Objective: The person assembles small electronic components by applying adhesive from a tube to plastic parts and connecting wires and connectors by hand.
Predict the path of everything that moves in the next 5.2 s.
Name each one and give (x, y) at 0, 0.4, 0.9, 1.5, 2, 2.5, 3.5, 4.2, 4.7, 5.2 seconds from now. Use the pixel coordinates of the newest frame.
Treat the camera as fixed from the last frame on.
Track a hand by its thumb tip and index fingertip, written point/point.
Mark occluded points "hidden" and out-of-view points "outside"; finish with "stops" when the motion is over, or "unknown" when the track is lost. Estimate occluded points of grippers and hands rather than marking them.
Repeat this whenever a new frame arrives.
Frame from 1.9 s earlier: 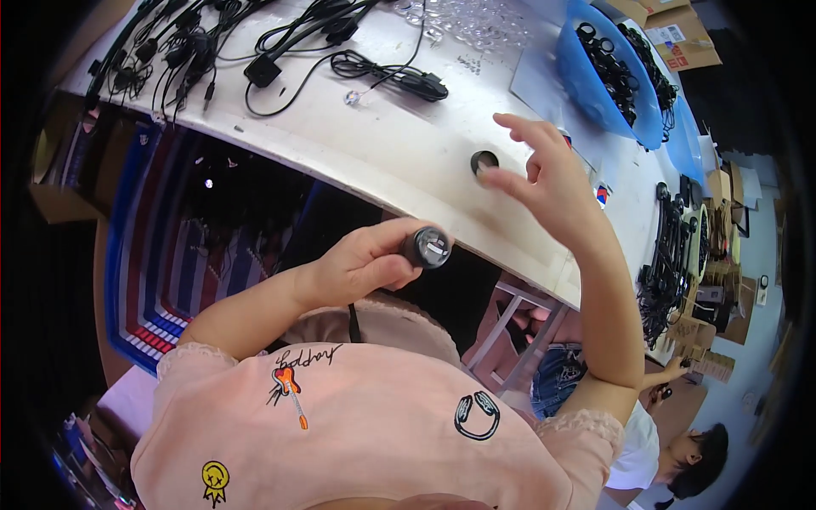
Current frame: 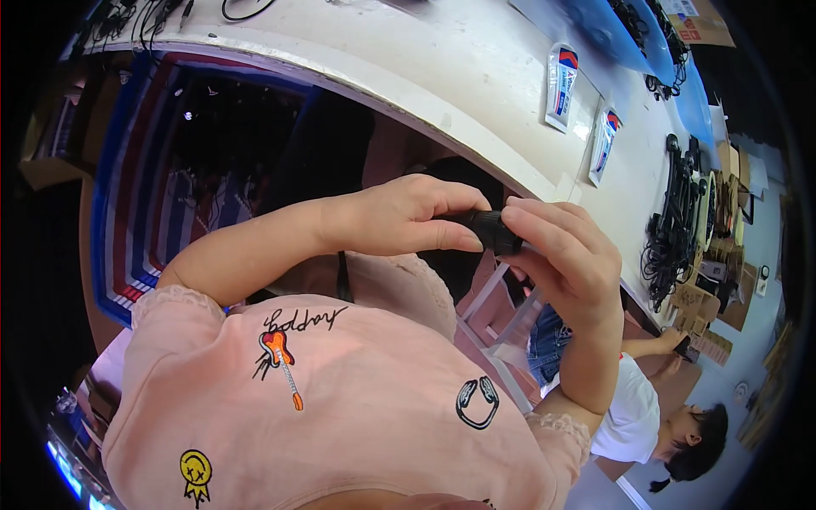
black gooseneck lamp with cable: (482, 229) (490, 232) (502, 239) (545, 192) (765, 335) hidden (688, 181) hidden hidden hidden
black plastic ring cap: (509, 235) (512, 237) (528, 241) (563, 185) hidden hidden hidden hidden hidden hidden
black gooseneck lamp with cable: hidden hidden hidden hidden hidden hidden hidden outside hidden (405, 39)
left hand: (476, 246)/(483, 228) (477, 251)/(484, 232) (494, 265)/(492, 234) (534, 227)/(535, 199) (551, 124)/(558, 99) (545, 128)/(556, 116) unknown
right hand: (501, 263)/(523, 210) (497, 267)/(526, 216) (508, 266)/(535, 229) (523, 252)/(544, 201) (778, 337)/(769, 304) unknown

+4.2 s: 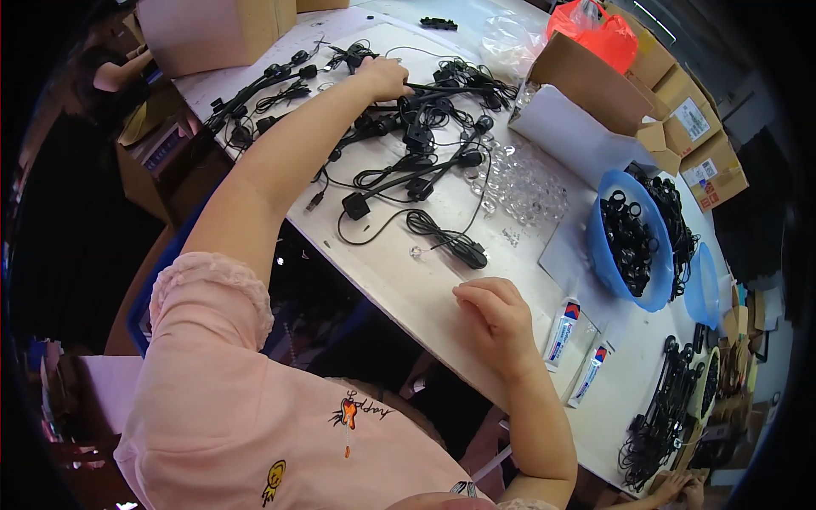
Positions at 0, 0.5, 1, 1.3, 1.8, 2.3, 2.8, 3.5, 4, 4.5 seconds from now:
black gooseneck lamp with cable: (427, 89) (320, 6) (452, 326) (470, 337) (434, 367) (432, 292) (443, 401) (445, 407) (444, 409) (444, 417)
left hand: (408, 93)/(399, 82) outside (392, 341)/(397, 304) (367, 324)/(419, 323) (385, 326)/(442, 293) (411, 359)/(448, 309) (449, 432)/(469, 409) (424, 402)/(418, 400) (422, 408)/(417, 402) (425, 416)/(418, 412)
right hand: (466, 305)/(463, 295) (495, 295)/(495, 283) (482, 396)/(504, 388) (452, 419)/(448, 423) (442, 412)/(447, 415) (420, 400)/(428, 387) (439, 394)/(446, 373) (450, 411)/(447, 406) (446, 414)/(445, 413) (450, 420)/(445, 419)

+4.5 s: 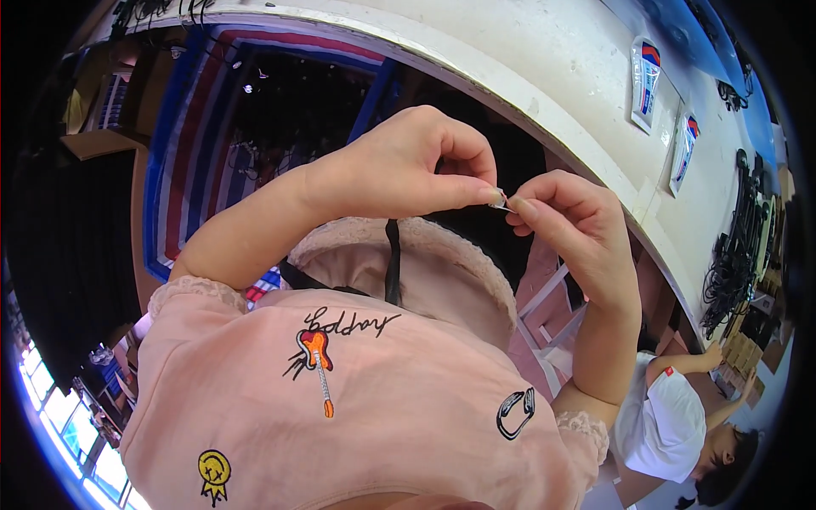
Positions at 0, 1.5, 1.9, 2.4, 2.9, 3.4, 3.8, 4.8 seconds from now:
black gooseneck lamp with cable: (510, 207) (525, 178) (526, 172) (547, 196) (505, 169) (499, 160) (494, 184) (505, 188)
white, blue and red glue tube: (683, 153) (683, 153) (683, 153) (683, 153) (683, 153) (679, 161) (584, 279) (588, 273)
left hand: (485, 202)/(473, 198) (512, 178)/(504, 182) (512, 171)/(505, 177) (511, 216)/(524, 168) (529, 198)/(528, 185) (529, 203)/(523, 185) (487, 219)/(505, 211) (500, 229)/(520, 212)
right hand: (525, 203)/(517, 204) (527, 191)/(537, 177) (528, 187)/(532, 178) (571, 172)/(567, 158) (529, 268)/(517, 260) (679, 116)/(679, 134) (559, 242)/(565, 269) (569, 229)/(563, 266)

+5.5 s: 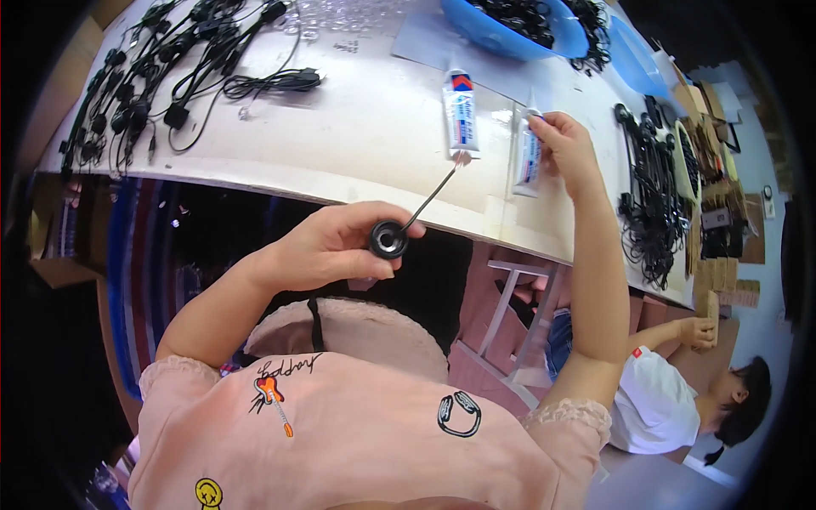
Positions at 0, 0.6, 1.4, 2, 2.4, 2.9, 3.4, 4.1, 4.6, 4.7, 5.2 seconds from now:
black gooseneck lamp with cable: (388, 238) (386, 217) (380, 257) (383, 277) (394, 275) (372, 265) (372, 274) (312, 231) (268, 201) (274, 202) (314, 192)
white, blue and red glue tube: (529, 153) (510, 146) stops
small clear plastic lens: hidden hidden hidden hidden hidden hidden hidden hidden (369, 42) (371, 77) (351, 127)
left hand: (387, 272)/(415, 232) (373, 245)/(391, 182) (360, 288)/(370, 249) (340, 291)/(361, 292) (336, 296)/(372, 282) (336, 291)/(354, 256) (329, 285)/(350, 287) (308, 260)/(331, 223) (260, 234)/(289, 189) (262, 233)/(294, 187) (293, 222)/(339, 194)
right hand: (532, 120)/(527, 124) (345, 269)/(341, 248) (368, 279)/(361, 277) (379, 284)/(372, 283) (378, 280)/(378, 278) (385, 271)/(377, 263) (390, 272)/(379, 262) (394, 101)/(396, 90) (375, 41)/(380, 36) (372, 74)/(378, 69) (360, 137)/(358, 115)

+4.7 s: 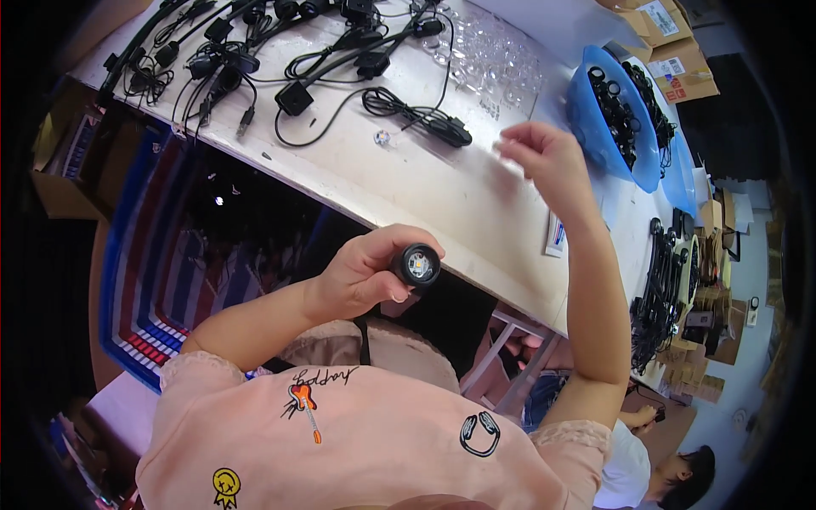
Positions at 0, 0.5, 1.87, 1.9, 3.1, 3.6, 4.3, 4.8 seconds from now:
black gooseneck lamp with cable: (418, 264) (445, 259) (463, 288) (458, 297) (491, 348) (499, 350) (488, 341) (491, 339)
small clear plastic lens: (498, 148) (486, 203) (468, 287) (463, 296) hidden hidden hidden hidden
black plastic ring cap: hidden hidden (560, 196) (539, 202) (509, 355) (521, 356) (509, 347) (508, 343)
left hand: (407, 297)/(436, 253) (437, 293)/(453, 260) (455, 317)/(464, 293) (454, 323)/(463, 297) (477, 359)/(487, 346) (493, 363)/(498, 346) (485, 356)/(494, 341) (477, 354)/(493, 338)
right hand: (503, 147)/(506, 141) (493, 217)/(495, 194) (585, 181)/(578, 179) (562, 187)/(556, 186) (507, 372)/(514, 345) (507, 371)/(525, 341) (510, 358)/(515, 332) (498, 363)/(515, 324)

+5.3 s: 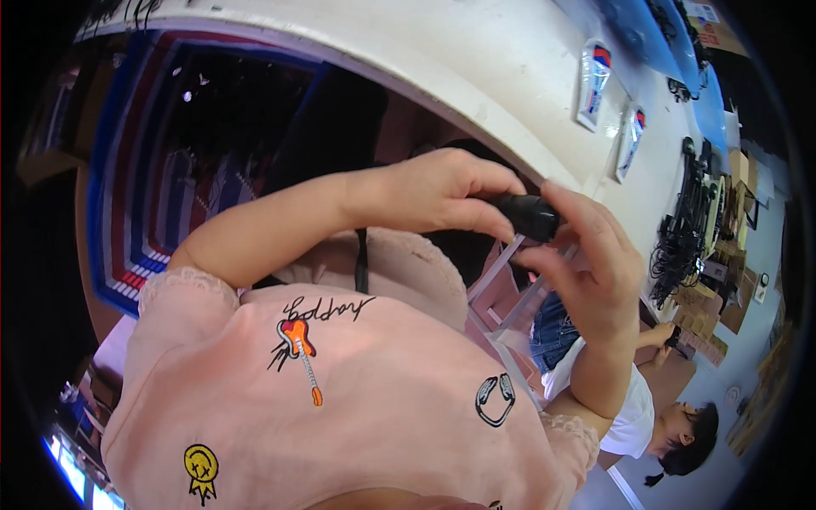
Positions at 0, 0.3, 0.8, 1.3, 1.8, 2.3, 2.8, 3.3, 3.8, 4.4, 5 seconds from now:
black gooseneck lamp with cable: (520, 213) (532, 206) (560, 202) (616, 100) (680, 220) (699, 214) (705, 181) hidden hidden hidden hidden
black plastic ring cap: (544, 221) (563, 214) (590, 212) hidden hidden hidden hidden hidden hidden hidden hidden
black gooseneck lamp with cable: hidden hidden hidden hidden hidden hidden hidden hidden hidden (567, 235) (455, 146)
left hand: (502, 247)/(521, 221) (515, 233)/(530, 207) (534, 234)/(548, 201) unknown
right hand: (518, 254)/(552, 204) (548, 233)/(572, 183) (574, 228)/(586, 183) (443, 189)/(432, 195) (633, 277)/(631, 270) (702, 234)/(702, 243) (711, 174)/(726, 167) (552, 87)/(554, 49) unknown

